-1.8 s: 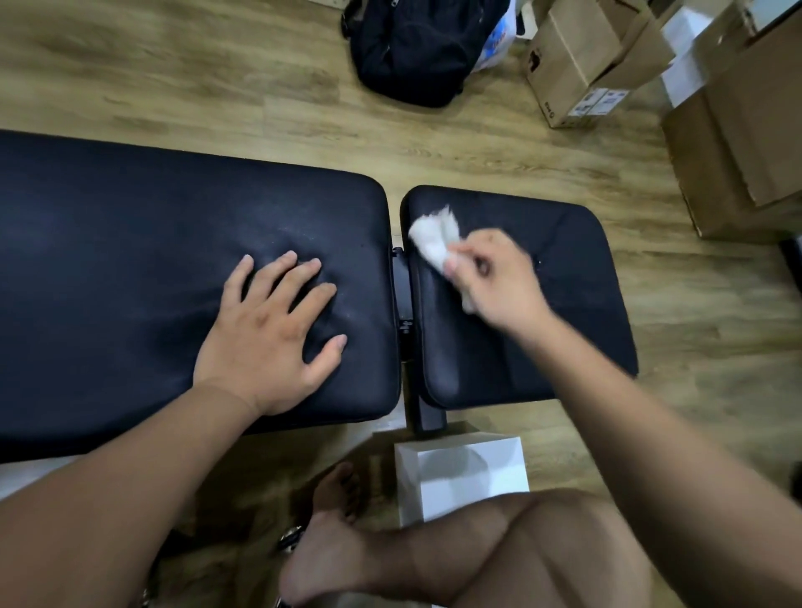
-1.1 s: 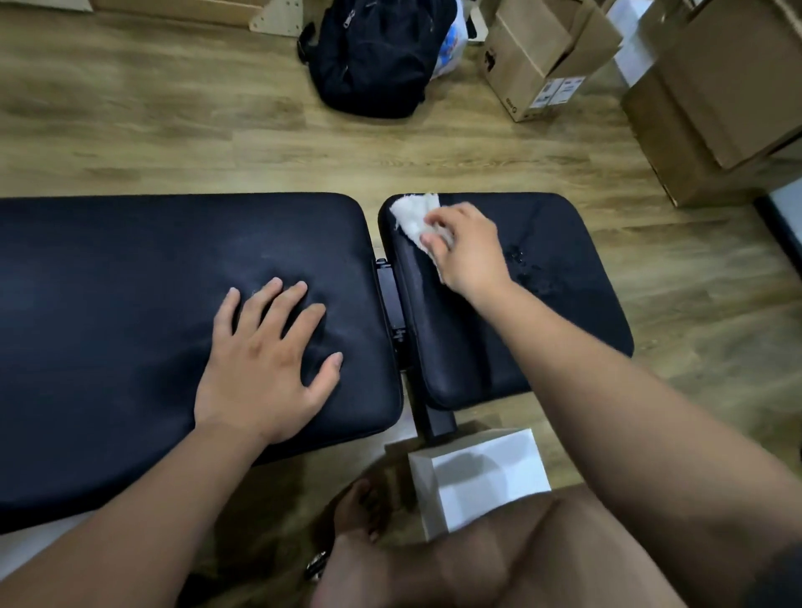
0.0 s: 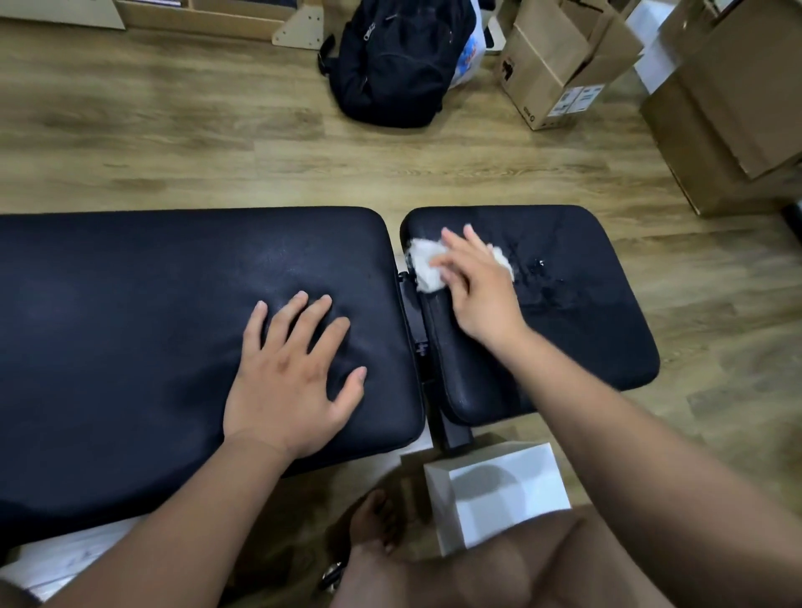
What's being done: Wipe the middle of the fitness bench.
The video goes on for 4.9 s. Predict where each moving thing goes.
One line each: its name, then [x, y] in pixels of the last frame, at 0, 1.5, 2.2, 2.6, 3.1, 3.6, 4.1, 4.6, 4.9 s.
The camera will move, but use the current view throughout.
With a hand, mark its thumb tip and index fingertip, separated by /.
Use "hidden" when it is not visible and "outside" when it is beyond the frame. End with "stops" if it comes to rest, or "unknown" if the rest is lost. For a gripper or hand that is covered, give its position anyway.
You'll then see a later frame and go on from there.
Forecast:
white frayed towel: [439, 265] [468, 338] [514, 321] [611, 313] [436, 309] [631, 256] [540, 302] [480, 206] [565, 277]
right hand: [449, 268]/[432, 267] [474, 382]/[467, 353] [507, 370]/[504, 349] [629, 338]/[622, 337] [441, 332]/[438, 315] [616, 275]/[611, 279] [557, 342]/[543, 321] [466, 241]/[460, 231] [583, 303]/[576, 286]

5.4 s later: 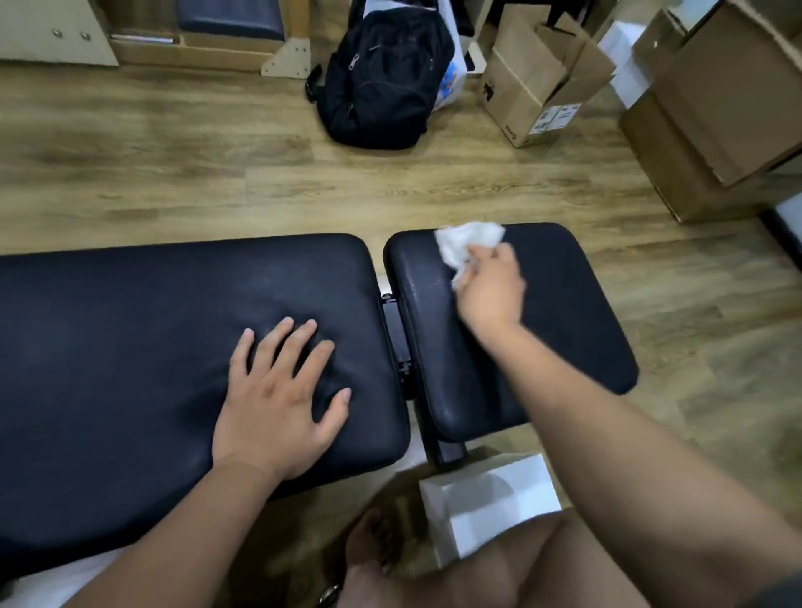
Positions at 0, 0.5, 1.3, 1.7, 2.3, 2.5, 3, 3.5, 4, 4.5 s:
white frayed towel: [466, 244] [593, 316] [533, 317] [500, 304] [469, 329] [467, 337] [454, 295] [556, 298] [513, 341] [459, 344]
right hand: [467, 277]/[464, 261] [609, 340]/[609, 323] [573, 287]/[500, 296] [552, 261]/[532, 279] [437, 420]/[441, 358] [433, 313]/[461, 281] [411, 274]/[430, 243] [526, 260]/[548, 245] [505, 362]/[501, 320] [431, 341]/[433, 294]

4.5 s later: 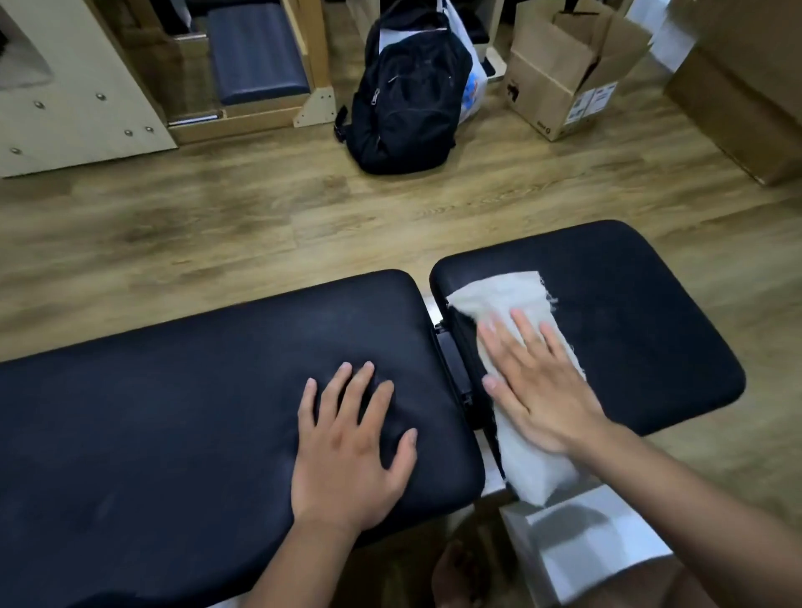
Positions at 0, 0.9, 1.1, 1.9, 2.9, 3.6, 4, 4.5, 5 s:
white frayed towel: [524, 370] [513, 360] [507, 365] [647, 342] [477, 327] [511, 386] [478, 325] [484, 329] [507, 384]
right hand: [493, 369]/[488, 319] [495, 393]/[482, 348] [484, 391]/[469, 344] [632, 304]/[652, 280] [436, 292]/[425, 263] [494, 393]/[477, 355] [440, 300]/[423, 276] [443, 299]/[432, 272] [499, 448]/[480, 400]

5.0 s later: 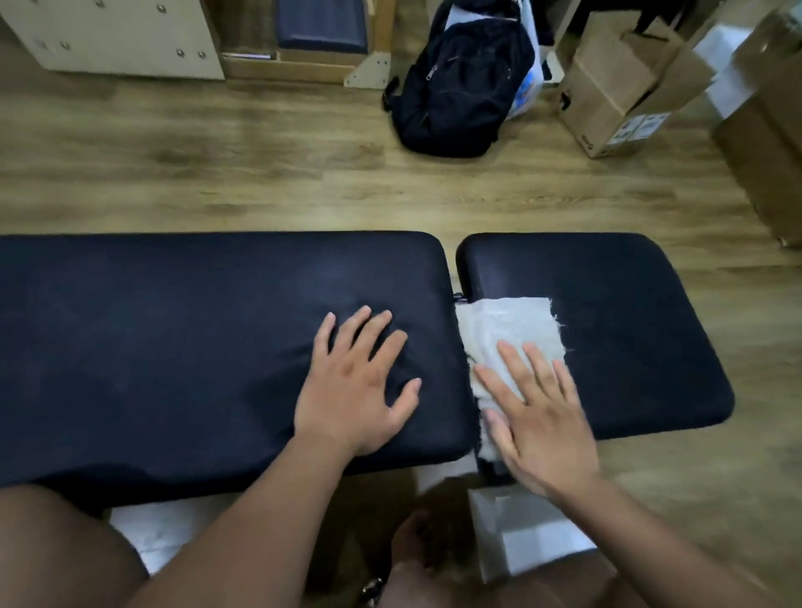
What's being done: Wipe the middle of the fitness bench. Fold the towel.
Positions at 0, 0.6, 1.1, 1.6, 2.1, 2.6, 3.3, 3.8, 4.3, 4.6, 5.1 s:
white frayed towel: [511, 357] [563, 299] [643, 318] [601, 398] [456, 526] outside [450, 586] [483, 531] [448, 522] [469, 541] [505, 506]
left hand: [412, 378]/[393, 335] [409, 374]/[393, 336] [408, 375]/[391, 335] [411, 375]/[394, 333] [402, 407]/[398, 393] [467, 589]/[444, 542] [423, 517]/[440, 510] [435, 524]/[432, 461] [403, 511]/[412, 478] [424, 506]/[433, 494] [474, 508]/[475, 485]
right hand: [491, 413]/[482, 368] [538, 265]/[543, 236] [637, 295]/[653, 279] [610, 389]/[661, 392] [491, 529]/[500, 430] [496, 593]/[484, 568] [465, 581]/[447, 495] [532, 479]/[468, 471] [503, 498]/[492, 469] [534, 521]/[524, 495] [589, 440]/[544, 429]

